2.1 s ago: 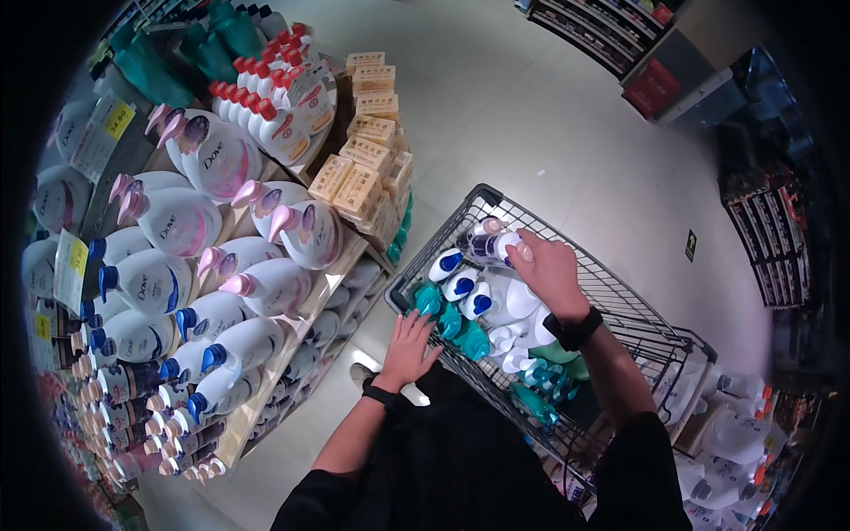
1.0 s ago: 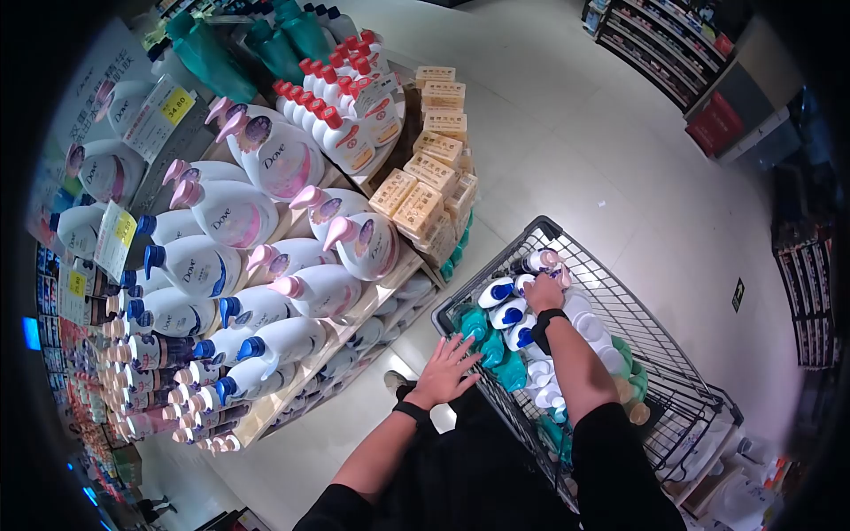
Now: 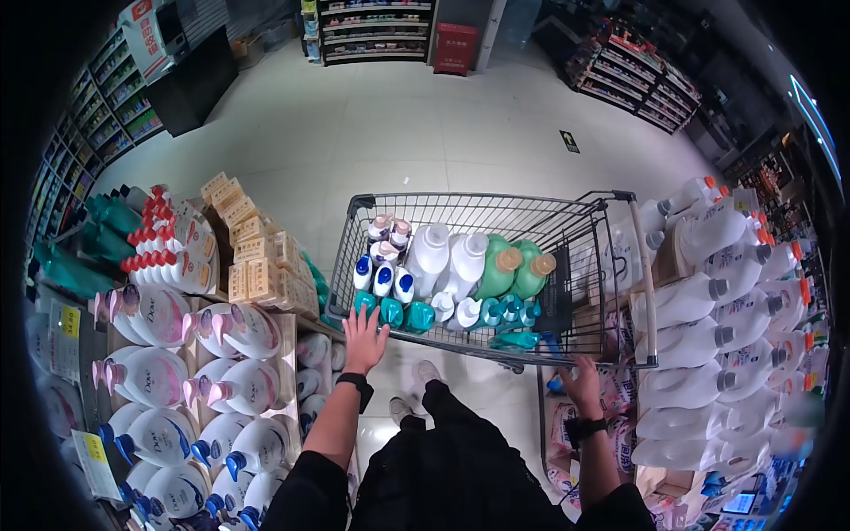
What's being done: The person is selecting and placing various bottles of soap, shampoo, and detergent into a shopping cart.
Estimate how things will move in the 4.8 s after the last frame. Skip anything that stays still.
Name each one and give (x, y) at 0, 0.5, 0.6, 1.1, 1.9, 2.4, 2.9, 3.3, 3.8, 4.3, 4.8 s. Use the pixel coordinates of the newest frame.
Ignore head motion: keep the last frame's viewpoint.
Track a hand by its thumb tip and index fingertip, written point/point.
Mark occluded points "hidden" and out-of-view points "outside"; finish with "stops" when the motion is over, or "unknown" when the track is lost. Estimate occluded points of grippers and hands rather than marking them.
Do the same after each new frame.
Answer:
metal shopping cart: (485, 279) (477, 270) (479, 269) (464, 271) (504, 282) (493, 310) (490, 312) (484, 300) (519, 290) (531, 289) (521, 317)
left hand: (384, 324)/(375, 304) (424, 381)/(418, 352) (426, 388)/(422, 363) (487, 415)/(487, 396) (568, 393)/(539, 377) (537, 407)/(500, 382) (513, 421)/(471, 398) (510, 414)/(475, 388) (513, 395)/(495, 359) (555, 427)/(537, 415) (509, 445)/(486, 455)
right hand: (562, 367)/(574, 354) (545, 352)/(554, 347) (541, 353)/(550, 348) (528, 349)/(533, 346) (631, 354)/(631, 352) (623, 396)/(622, 388) (620, 358)/(624, 360) (618, 342)/(625, 348) (628, 340)/(629, 344) (595, 356)/(594, 362) (574, 405)/(572, 407)

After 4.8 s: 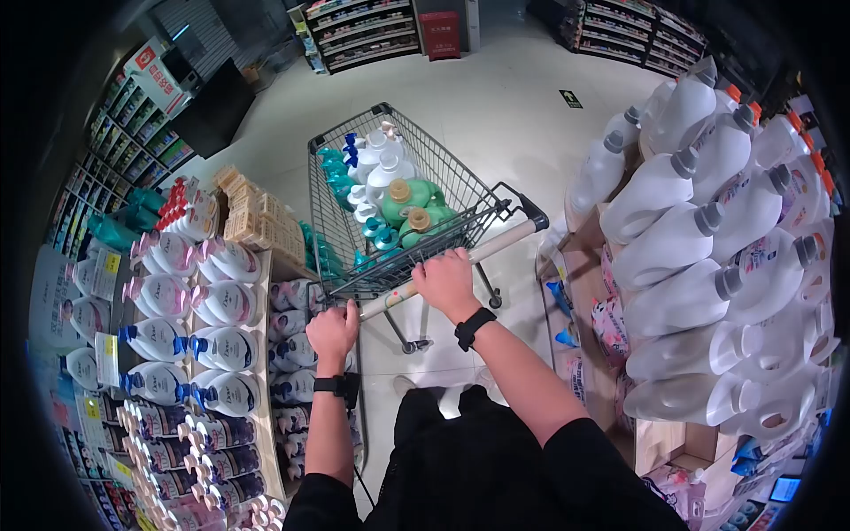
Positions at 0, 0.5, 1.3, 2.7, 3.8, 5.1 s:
metal shopping cart: (401, 210) (399, 232) (418, 278) (438, 414) (416, 481) (412, 484)
left hand: (352, 301)/(345, 318) (336, 364)/(334, 376) (344, 469)/(342, 472) outside outside outside
right hand: (418, 266)/(432, 277) (407, 339)/(421, 347) (419, 467)/(432, 467) outside outside outside

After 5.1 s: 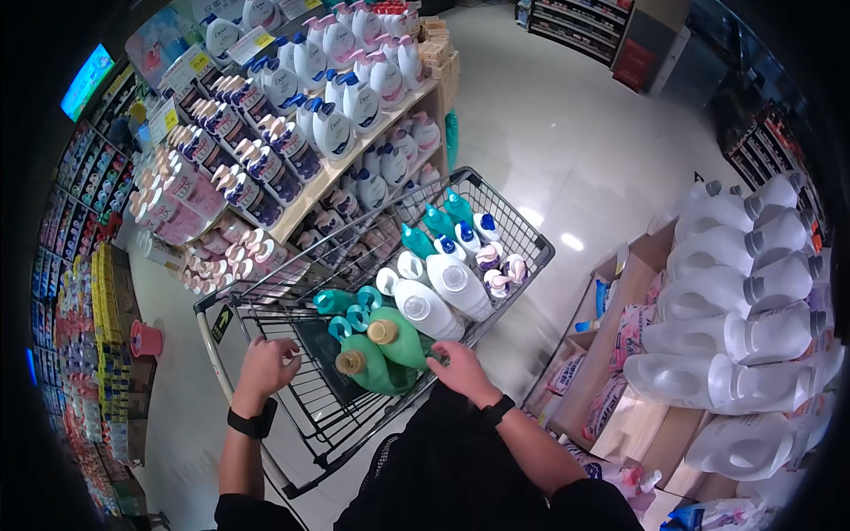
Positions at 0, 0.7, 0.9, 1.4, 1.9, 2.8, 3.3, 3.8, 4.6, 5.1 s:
large white detergent jug with clear cap: (460, 287) (456, 260) (457, 258) (462, 250) (502, 208) (640, 427) (658, 437) (676, 418) (705, 400) (696, 395)
left hand: (296, 361)/(294, 354) (439, 250)/(444, 240) (445, 247)/(446, 242) (446, 240)/(447, 235) (470, 206)/(455, 192) (641, 454)/(655, 444) (662, 460)/(669, 449) (687, 427)/(693, 414) (703, 400)/(711, 388) (644, 393)/(644, 387)
right hand: (427, 362)/(434, 347) (447, 254)/(457, 241) (446, 250)/(454, 238) (457, 240)/(461, 230) (536, 205)/(549, 192) (708, 476)/(720, 466) (723, 464)/(729, 455) (734, 419)/(742, 414) (751, 394)/(758, 391) (750, 402)/(755, 399)

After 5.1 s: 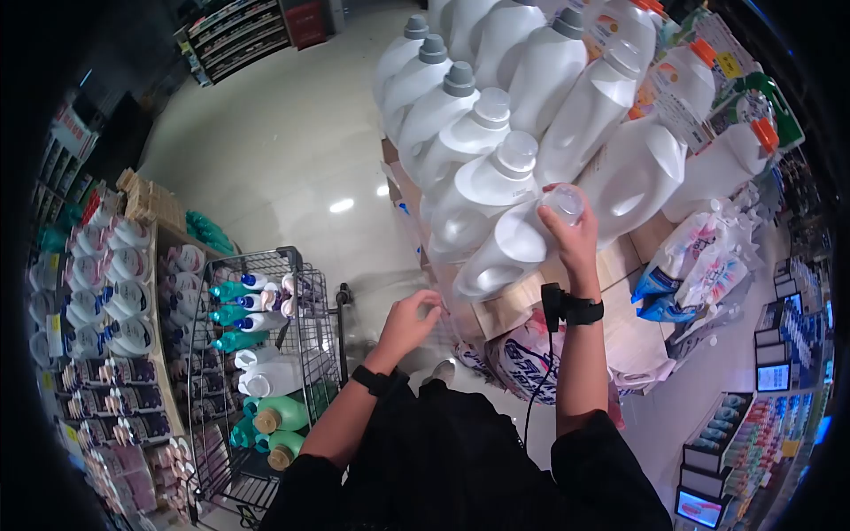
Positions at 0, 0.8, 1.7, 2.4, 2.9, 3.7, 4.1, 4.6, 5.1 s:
large white detergent jug with clear cap: (511, 250) (525, 233) stops
large white detergent jug with clear cap: (274, 378) (274, 378) (285, 386) (267, 373) (217, 339) (481, 295) (696, 275) (690, 303) (674, 307)
left hand: (435, 315)/(434, 307) (262, 428)/(260, 428) (254, 402)/(250, 390) (235, 386)/(232, 379) (163, 370)/(156, 354) (487, 366)/(491, 293) (718, 396)/(727, 340) (726, 369)/(719, 337) (720, 363)/(710, 339)
right hand: (553, 210)/(565, 195) (512, 303)/(513, 299) (254, 414)/(249, 396) (228, 371)/(219, 360) (152, 318)/(142, 280) (672, 263)/(684, 220) (816, 263)/(802, 227) (778, 281)/(763, 245) (753, 290)/(745, 261)

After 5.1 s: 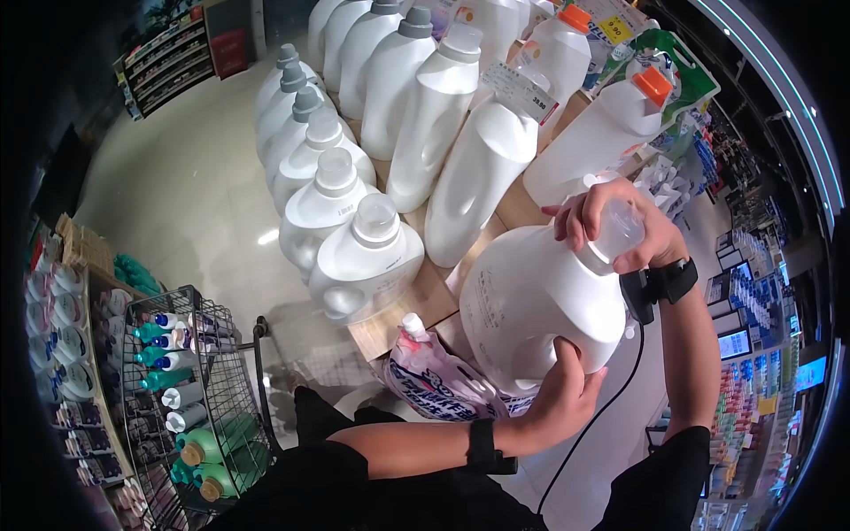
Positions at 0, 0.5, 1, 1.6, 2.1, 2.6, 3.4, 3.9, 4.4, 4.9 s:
metal shopping cart: (197, 405) (197, 405) (197, 405) (197, 405) (197, 405) (197, 405) (197, 405) (197, 405) outside (170, 513)
large white detergent jug with clear cap: (542, 303) (580, 287) (577, 279) (588, 304) (598, 308) (588, 300) (566, 361) stops
left hand: (602, 367)/(579, 340) (623, 363)/(624, 325) (565, 255)/(550, 200) (580, 347)/(576, 273) (586, 354)/(582, 285) (532, 356)/(538, 306) (253, 470)/(247, 454) outside outside outside
right hand: (617, 269)/(592, 231) (658, 269)/(657, 205) (614, 340)/(630, 326) (641, 335)/(652, 316) (645, 335)/(656, 313) (638, 332)/(641, 318) (600, 454)/(600, 440) outside outside outside

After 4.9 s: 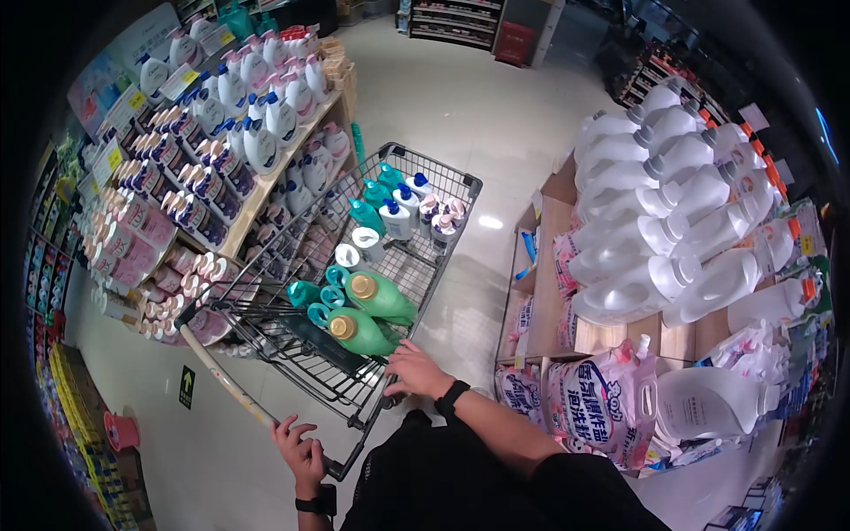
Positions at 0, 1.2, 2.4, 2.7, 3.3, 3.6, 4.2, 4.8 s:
metal shopping cart: (352, 285) (388, 263) (373, 290) (383, 287) (402, 276) (411, 270) (395, 267) (395, 267)
right hand: (387, 397)/(389, 378) (404, 343)/(403, 333) (420, 357)/(426, 332) (427, 371)/(425, 344) (493, 399)/(491, 391) (599, 419)/(598, 417) (648, 423)/(648, 425) (652, 437)/(657, 434)

